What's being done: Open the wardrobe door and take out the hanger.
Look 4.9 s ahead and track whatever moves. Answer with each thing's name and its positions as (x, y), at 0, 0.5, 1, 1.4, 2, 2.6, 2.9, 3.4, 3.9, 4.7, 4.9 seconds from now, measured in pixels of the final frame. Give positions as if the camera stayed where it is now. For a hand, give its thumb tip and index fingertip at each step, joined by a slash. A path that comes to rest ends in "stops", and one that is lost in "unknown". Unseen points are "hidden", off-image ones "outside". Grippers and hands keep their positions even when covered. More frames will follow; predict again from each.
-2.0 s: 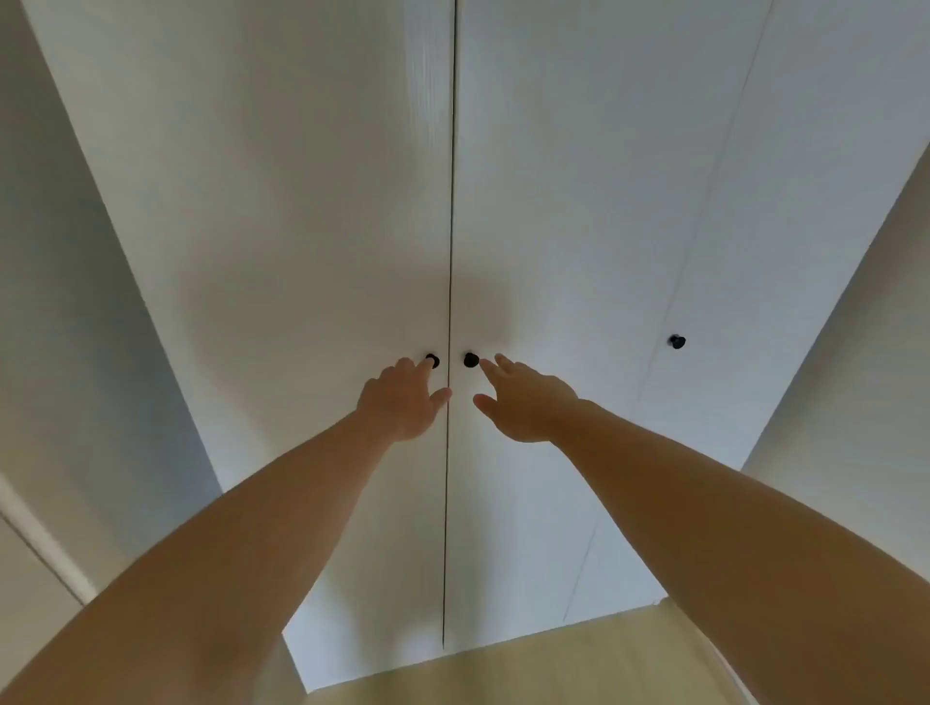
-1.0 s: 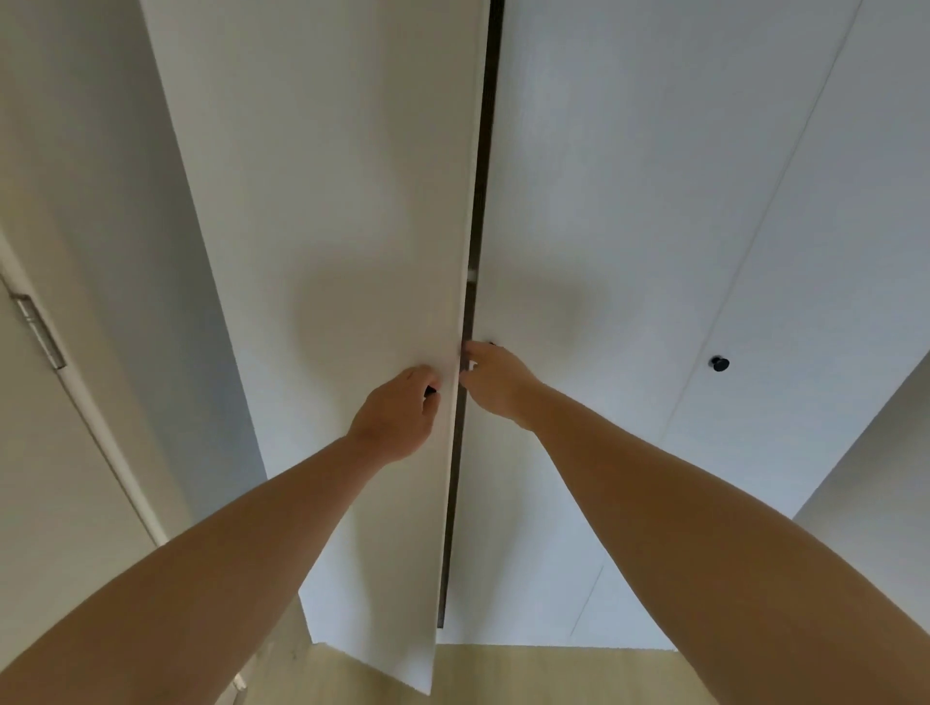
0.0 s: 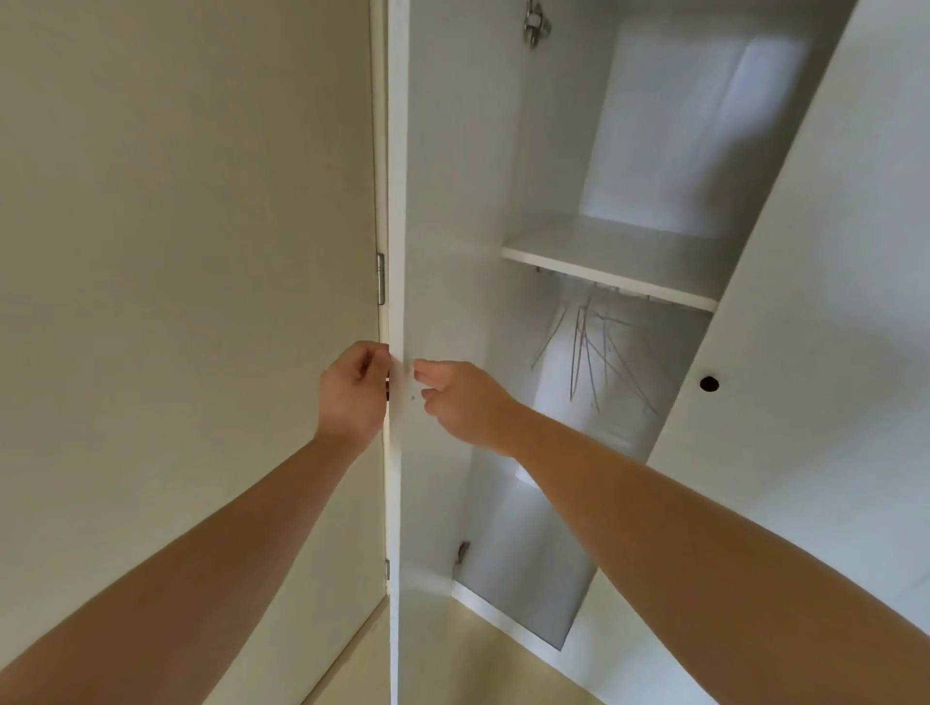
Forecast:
white wardrobe door: (443, 334) (424, 329) (432, 379) stops
white wardrobe door: (828, 407) (828, 407) (828, 407) (828, 407) (834, 425) (864, 461) outside outside outside (811, 481) (811, 481)
left hand: (379, 354)/(395, 362) (329, 349)/(327, 335) (489, 382)/(506, 368) (637, 371)/(643, 364) (679, 374)/(712, 363) (727, 452)/(736, 453) (839, 565)/(844, 564) outside outside (569, 398)/(579, 401) (537, 369)/(544, 370)
right hand: (435, 401)/(402, 383) (396, 387)/(378, 350) (556, 382)/(539, 364) (732, 393)/(720, 385) (725, 387)/(704, 393) (773, 475)/(750, 474) (890, 593)/(872, 574) outside outside (617, 442)/(610, 430) (585, 411)/(576, 401)

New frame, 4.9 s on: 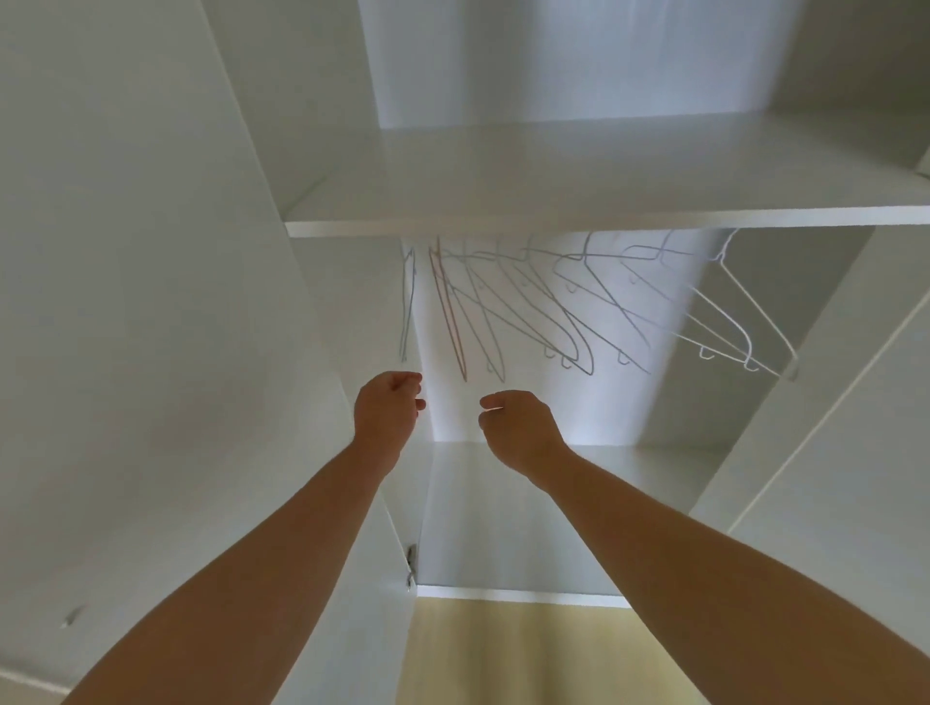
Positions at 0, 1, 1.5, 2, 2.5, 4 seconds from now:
white wire hanger: (407, 301) (417, 306) (458, 301) (484, 301) (457, 296) (535, 363)
bunch of wire hangers: (574, 305) (566, 327) (580, 320) (595, 317) (582, 314) (626, 302)
left hand: (411, 381)/(421, 378) (419, 346)/(417, 322) (467, 332)/(457, 309) (497, 335)/(490, 310) (486, 333)/(485, 326) (561, 390)/(561, 392)
right hand: (494, 415)/(477, 402) (477, 332)/(477, 303) (513, 321)/(522, 338) (538, 321)/(556, 330) (523, 321)/(541, 339) (641, 321)/(649, 340)

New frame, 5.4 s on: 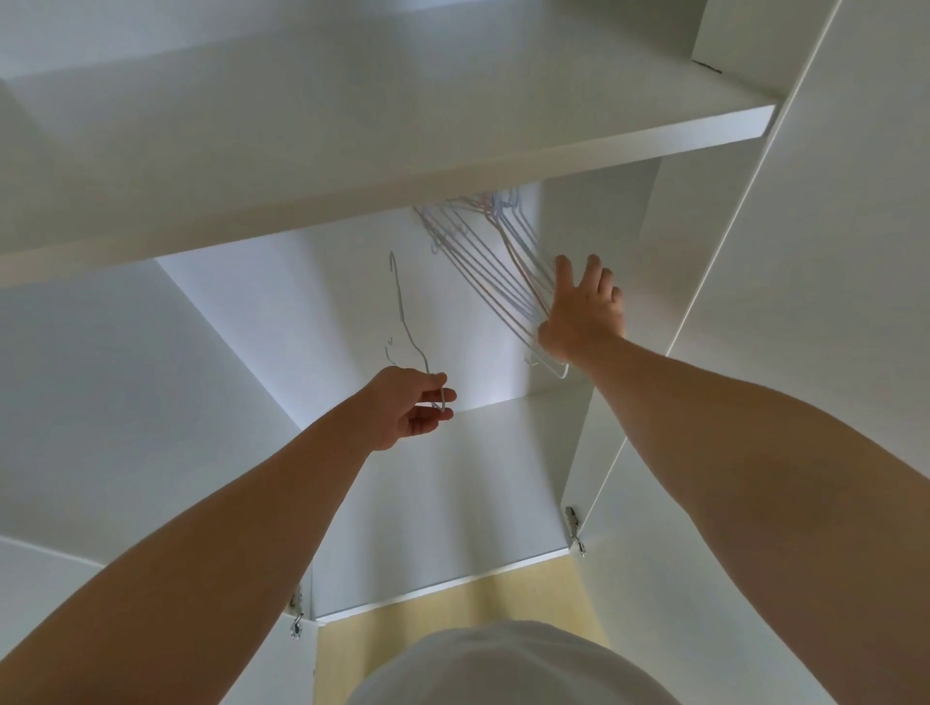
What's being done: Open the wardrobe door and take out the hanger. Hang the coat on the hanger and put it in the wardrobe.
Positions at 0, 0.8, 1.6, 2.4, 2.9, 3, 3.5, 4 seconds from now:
white wire hanger: (411, 353) (437, 341) (450, 331) (434, 401) (484, 609) (527, 687) hidden hidden
bunch of wire hangers: (501, 276) (535, 266) (534, 265) (504, 276) (504, 276) (504, 276) hidden hidden
left hand: (444, 383)/(444, 386) (468, 372)/(467, 375) (479, 371)/(480, 374) (441, 517)/(446, 504) (455, 463)/(461, 481) (500, 517)/(509, 526) unknown
right hand: (556, 331)/(565, 263) (559, 282)/(568, 303) (574, 320)/(604, 277) (449, 430)/(458, 424) outside outside unknown

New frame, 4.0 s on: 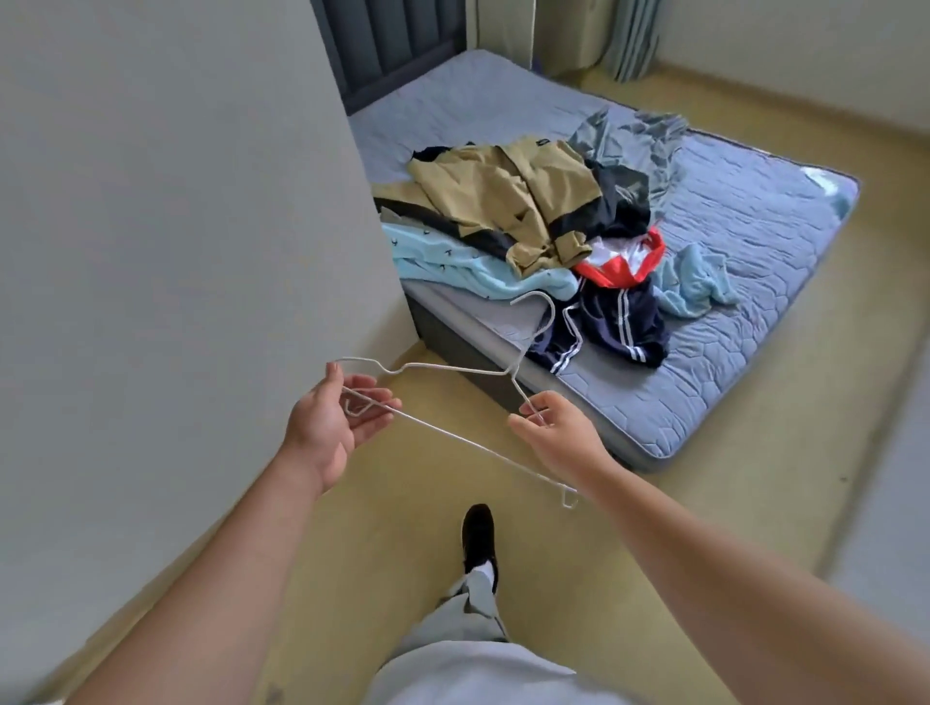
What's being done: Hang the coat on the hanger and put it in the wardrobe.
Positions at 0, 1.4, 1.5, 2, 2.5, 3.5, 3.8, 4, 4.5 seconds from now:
white wire hanger: (465, 404) (572, 206) (571, 209) (558, 240) (543, 225) (606, 43) (663, 30) (753, 180) (691, 433)
tan and black jacket: (501, 201) (501, 201) (501, 201) (512, 193) (520, 166) (554, 221) (558, 255) (536, 253) (516, 241)
left hand: (331, 364)/(371, 388) (523, 206)/(528, 211) (525, 217)/(533, 219) (514, 239)/(516, 243) (526, 219)/(533, 223) (563, 224)/(576, 218) (596, 253)/(601, 264) (655, 211)/(648, 222) (736, 184)/(731, 191)
right hand: (510, 414)/(520, 413) (572, 213)/(564, 229) (569, 216)/(561, 230) (557, 238)/(545, 250) (563, 201)/(543, 221) (592, 101)/(581, 71) (615, 130)/(607, 86) (665, 272)/(664, 241) (587, 480)/(568, 450)

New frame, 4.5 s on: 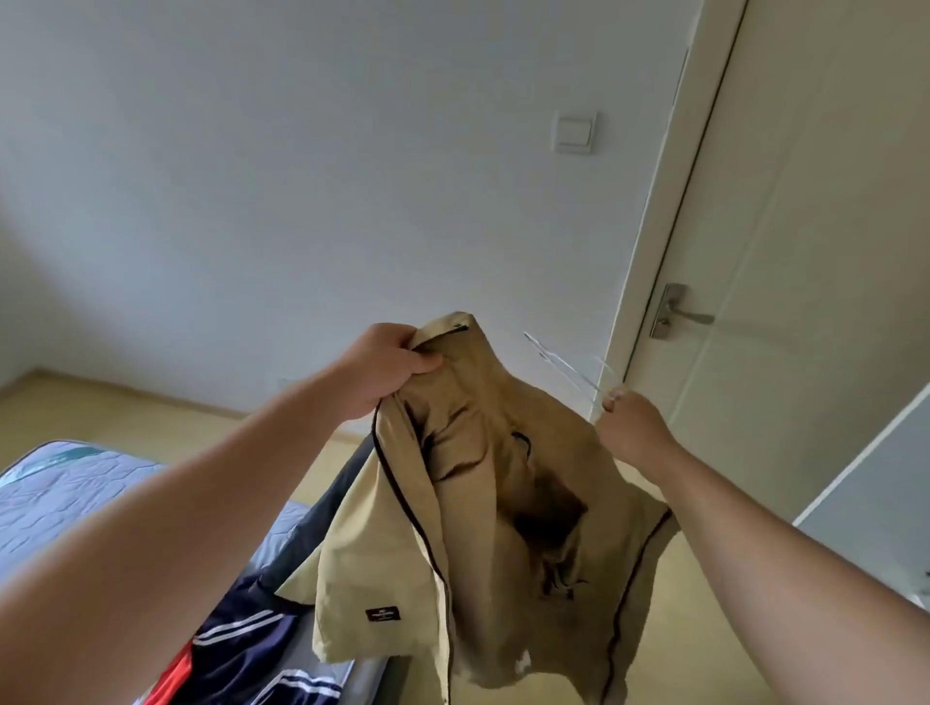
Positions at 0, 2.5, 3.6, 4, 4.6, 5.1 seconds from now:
white wire hanger: (574, 375) (659, 323) (455, 274) (402, 213) (406, 344) (398, 249)
tan and black jacket: (480, 509) (536, 374) (449, 387) (413, 337) (408, 388) (419, 349)
left hand: (434, 361)/(432, 366) (569, 323)/(531, 294) (379, 220)/(323, 259) (304, 173)/(266, 235) (328, 303)/(287, 346) (309, 240)/(299, 302)
right hand: (607, 423)/(612, 422) (578, 322)/(564, 321) (562, 294)/(558, 297) (539, 309)/(541, 321) (476, 203)/(487, 212) (485, 244)/(481, 223)

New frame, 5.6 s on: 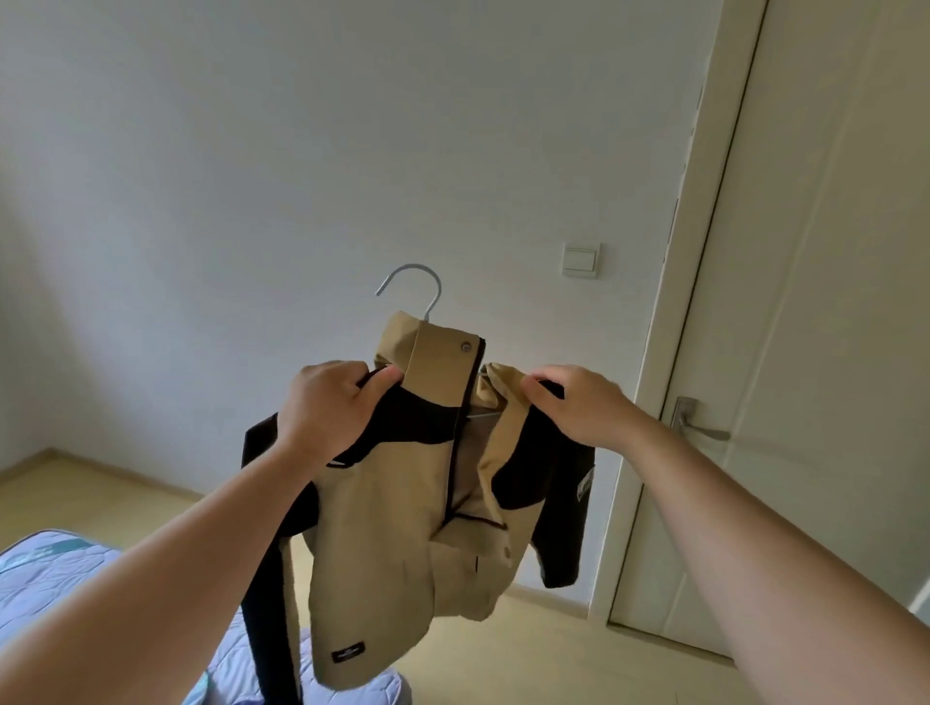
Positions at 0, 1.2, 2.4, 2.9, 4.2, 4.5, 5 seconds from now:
white wire hanger: (424, 327) (466, 371) (470, 412) (473, 416) (468, 389) (489, 371) (506, 363)
tan and black jacket: (421, 494) (476, 561) (462, 591) (447, 576) (478, 553) (504, 541) (514, 538)
left hand: (394, 369)/(350, 409) (420, 409)/(391, 433) (417, 431)/(384, 451) (426, 432)/(387, 450) (392, 412)/(370, 424) (363, 424)/(365, 424) (385, 408)/(390, 390)
right hand: (522, 379)/(523, 376) (510, 445)/(511, 403) (558, 461)/(521, 444) (538, 409)/(539, 416) (557, 404)/(551, 418) (583, 390)/(574, 405) (600, 385)/(593, 401)

